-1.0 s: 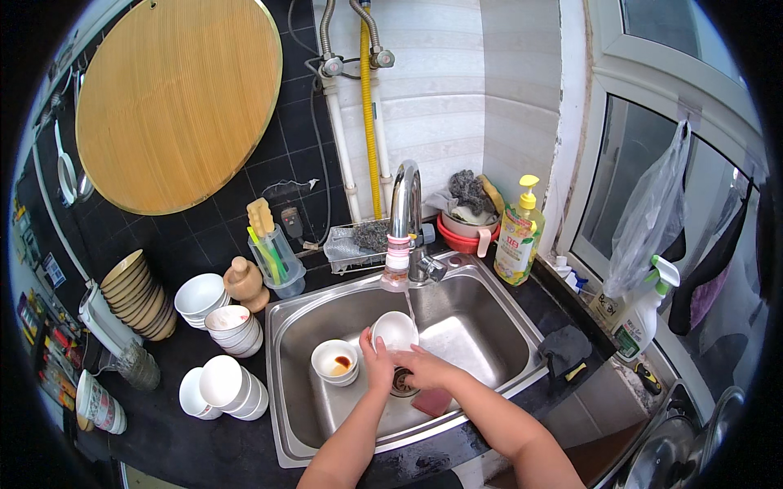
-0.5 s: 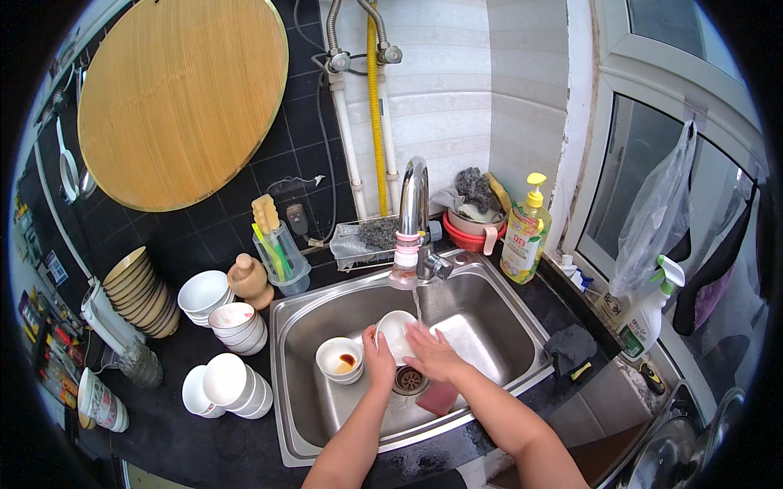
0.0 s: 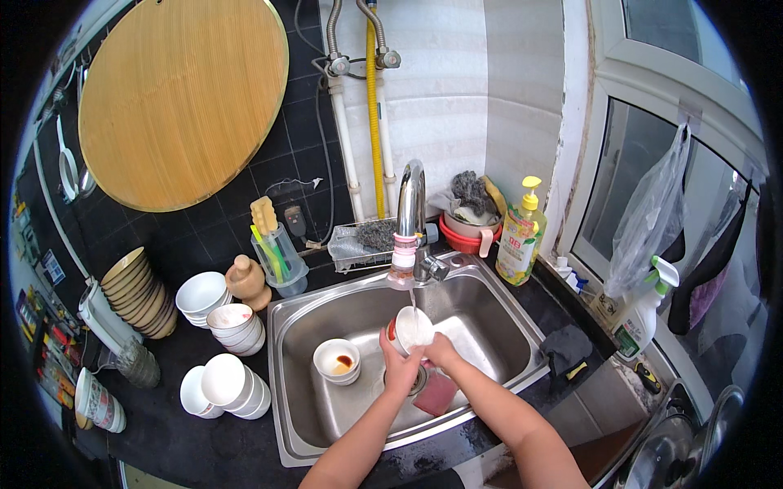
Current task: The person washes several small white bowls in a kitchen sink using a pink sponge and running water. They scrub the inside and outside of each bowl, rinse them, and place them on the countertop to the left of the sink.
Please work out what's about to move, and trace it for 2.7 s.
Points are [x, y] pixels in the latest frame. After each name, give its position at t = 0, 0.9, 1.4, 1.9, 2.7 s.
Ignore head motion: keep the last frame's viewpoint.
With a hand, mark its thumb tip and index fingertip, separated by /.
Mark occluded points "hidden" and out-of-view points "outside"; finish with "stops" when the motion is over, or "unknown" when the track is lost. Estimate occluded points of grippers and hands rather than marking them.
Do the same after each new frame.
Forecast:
small white bowl with red pattern: [411, 330] [410, 339] [399, 333] [410, 340] [412, 350]
left hand: [416, 347]/[386, 329] [405, 350]/[380, 330] [401, 349]/[376, 328] [406, 352]/[382, 327] [397, 356]/[397, 339]
right hand: [413, 344]/[424, 344] [412, 342]/[428, 341] [400, 354]/[408, 361] [419, 337]/[430, 333] [423, 324]/[431, 327]

